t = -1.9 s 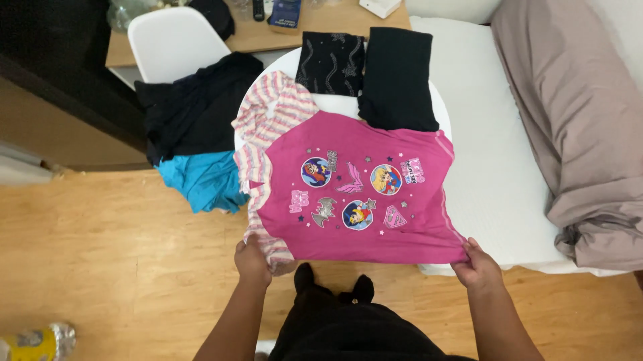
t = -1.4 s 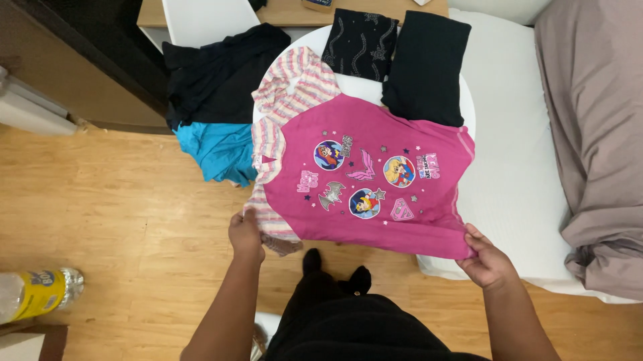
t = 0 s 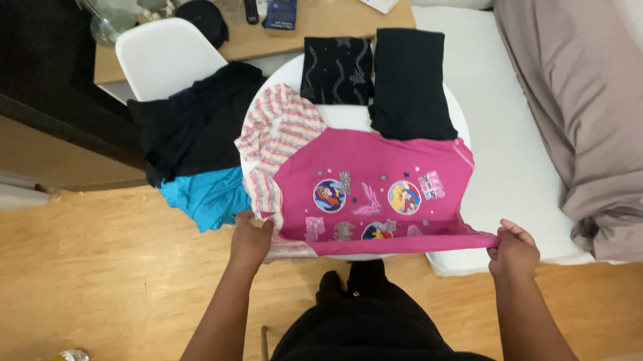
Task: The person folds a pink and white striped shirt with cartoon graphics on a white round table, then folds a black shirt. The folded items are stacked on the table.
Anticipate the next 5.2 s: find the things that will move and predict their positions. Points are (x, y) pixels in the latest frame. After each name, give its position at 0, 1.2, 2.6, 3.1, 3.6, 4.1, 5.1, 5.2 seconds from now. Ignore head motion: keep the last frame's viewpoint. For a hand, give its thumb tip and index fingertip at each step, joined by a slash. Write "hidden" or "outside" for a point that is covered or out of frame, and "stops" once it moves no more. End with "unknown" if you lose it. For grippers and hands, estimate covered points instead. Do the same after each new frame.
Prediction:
pink shirt with striped sleeves: (364, 197) (368, 182) (356, 179) (348, 178) (348, 181) (349, 180) stops
left hand: (268, 218)/(244, 210) (273, 176)/(273, 178) (275, 224)/(267, 215) (281, 225)/(268, 217) (304, 209)/(309, 192) (289, 198)/(295, 192) (305, 193)/(301, 193) (307, 192)/(302, 191)
right hand: (503, 232)/(507, 223) (473, 194)/(473, 191) (363, 217)/(362, 193) (335, 232)/(327, 227) (336, 222)/(339, 220) (388, 230)/(386, 208) (456, 197)/(452, 198) (457, 196)/(452, 197)

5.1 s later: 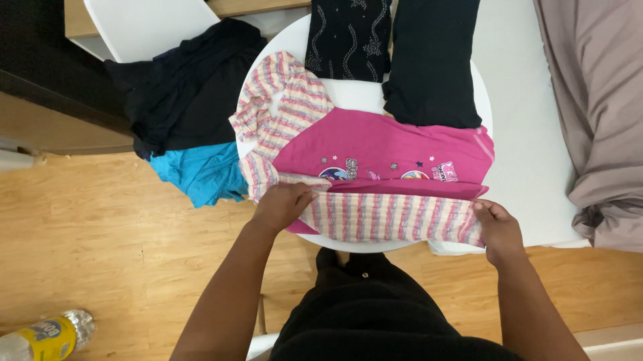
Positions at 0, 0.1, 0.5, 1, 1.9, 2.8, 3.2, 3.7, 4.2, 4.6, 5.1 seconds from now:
pink shirt with striped sleeves: (368, 180) (368, 180) (369, 179) (368, 180) (373, 180) (374, 197) (363, 199) (353, 197) (350, 203) (358, 200) (360, 204)
left hand: (314, 195)/(309, 193) (316, 194)/(310, 190) (302, 179)/(305, 164) (295, 153)/(294, 136) (295, 123)/(293, 125) (287, 206)/(283, 200) (293, 201)/(285, 192) (300, 215)/(303, 207) (297, 212)/(302, 205) (301, 212)/(305, 205) (303, 206)/(310, 201)
right hand: (479, 203)/(473, 203) (480, 203)/(473, 202) (483, 208)/(490, 198) (489, 174)/(487, 161) (476, 145)/(478, 143) (473, 200)/(466, 192) (380, 207)/(370, 202) (297, 222)/(269, 204) (342, 180)/(338, 171) (389, 170)/(393, 159) (499, 182)/(500, 173)

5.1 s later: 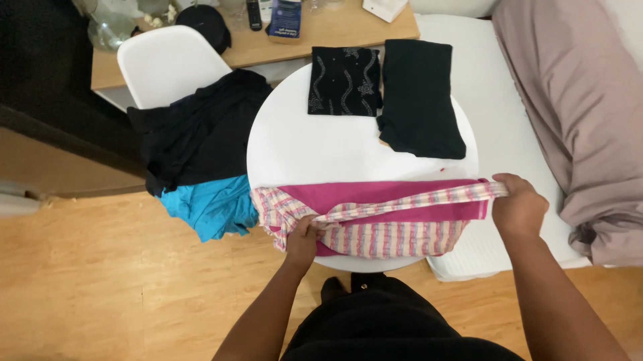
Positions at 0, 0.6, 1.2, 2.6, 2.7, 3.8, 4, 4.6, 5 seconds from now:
pink shirt with striped sleeves: (370, 218) (382, 216) (391, 211) (398, 197) (396, 196) (375, 198) stops
left hand: (316, 224)/(322, 219) (311, 206)/(315, 201) (326, 193)/(310, 177) (367, 211)/(349, 190) (355, 212)/(337, 192) (299, 226)/(289, 201) (293, 222)/(288, 203) (281, 210)/(273, 195) (281, 211)/(268, 201)
right hand: (495, 188)/(495, 180) (533, 228)/(531, 222) (497, 204)/(516, 185) (448, 205)/(441, 181) (438, 206)/(430, 185) (367, 232)/(357, 211) (364, 232)/(352, 208) (348, 237)/(338, 204) (348, 237)/(338, 205)

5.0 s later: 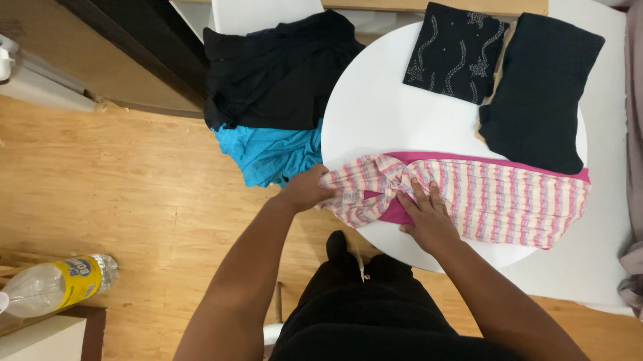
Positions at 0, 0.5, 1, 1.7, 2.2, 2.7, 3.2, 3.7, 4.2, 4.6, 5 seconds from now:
pink shirt with striped sleeves: (450, 198) (437, 197) (427, 196) (421, 192) (431, 193) (496, 193) (478, 194) (471, 199) (455, 185) stops
left hand: (336, 185)/(323, 170) (266, 172)/(258, 171) (263, 162)/(252, 159) (255, 177)/(259, 172) (224, 134)/(219, 122) (462, 169)/(457, 125) (380, 172)/(369, 154) (361, 161)/(350, 164) (422, 178)/(412, 147) (431, 201)/(421, 171) (429, 202)/(421, 171)
right hand: (399, 231)/(397, 194) (397, 231)/(395, 194) (395, 231)/(393, 194) (393, 229)/(392, 190) (395, 222)/(389, 193) (483, 176)/(452, 176) (491, 194)/(482, 185) (495, 214)/(498, 193) (491, 216)/(491, 192) (541, 209)/(546, 191) (573, 184)/(580, 192)

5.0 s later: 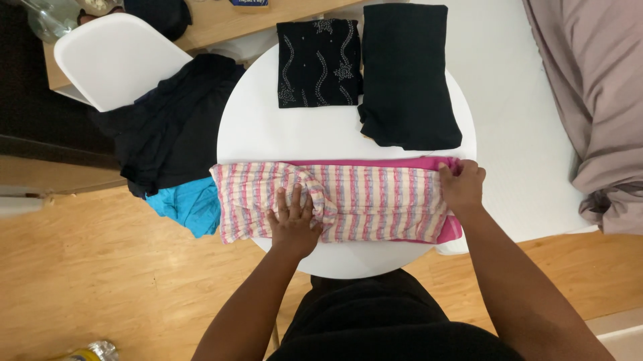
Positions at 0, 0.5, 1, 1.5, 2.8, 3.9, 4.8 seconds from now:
pink shirt with striped sleeves: (342, 201) (342, 202) (340, 203) (346, 207) (330, 206) (335, 210) (319, 211)
left hand: (321, 223)/(309, 195) (322, 223)/(309, 195) (321, 222)/(309, 195) (327, 221)/(315, 194) (280, 209)/(261, 190) (309, 219)/(297, 191) (303, 235)/(289, 209)
right hand: (445, 165)/(457, 169) (470, 175)/(475, 174) (426, 205)/(449, 195) (449, 200)/(460, 193) (362, 224)/(370, 191) (356, 249)/(357, 214) (342, 222)/(342, 203)

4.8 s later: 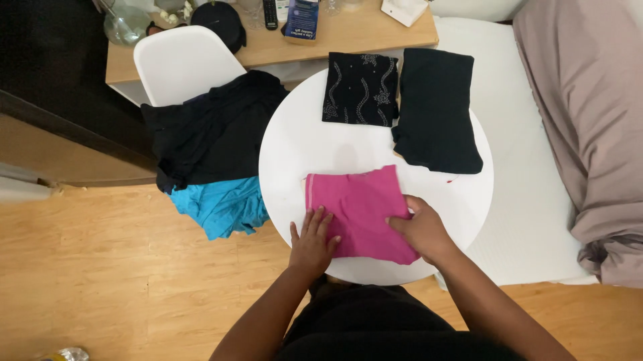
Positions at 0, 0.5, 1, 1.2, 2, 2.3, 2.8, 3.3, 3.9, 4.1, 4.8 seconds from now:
pink shirt with striped sleeves: (360, 214) (331, 258) (354, 220) (363, 214) (486, 180) (499, 146) (447, 115) (463, 90) (447, 98) (445, 100) (453, 101)
left hand: (339, 237)/(327, 212) (329, 267)/(309, 198) (331, 248)/(334, 218) (341, 240)/(344, 212) (468, 182)/(480, 154) (492, 123)/(490, 107) (433, 100)/(412, 100) (449, 77)/(438, 65) (430, 114)/(406, 107) (413, 145)/(386, 131) (438, 171)/(418, 136)
right hand: (387, 221)/(385, 206) (356, 270)/(330, 247) (378, 229)/(370, 185) (392, 231)/(426, 164) (491, 177)/(482, 163) (517, 144)/(500, 130) (477, 101)/(462, 112) (496, 74)/(483, 75) (477, 122)/(469, 132) (483, 137)/(491, 138) (468, 168)/(485, 130)

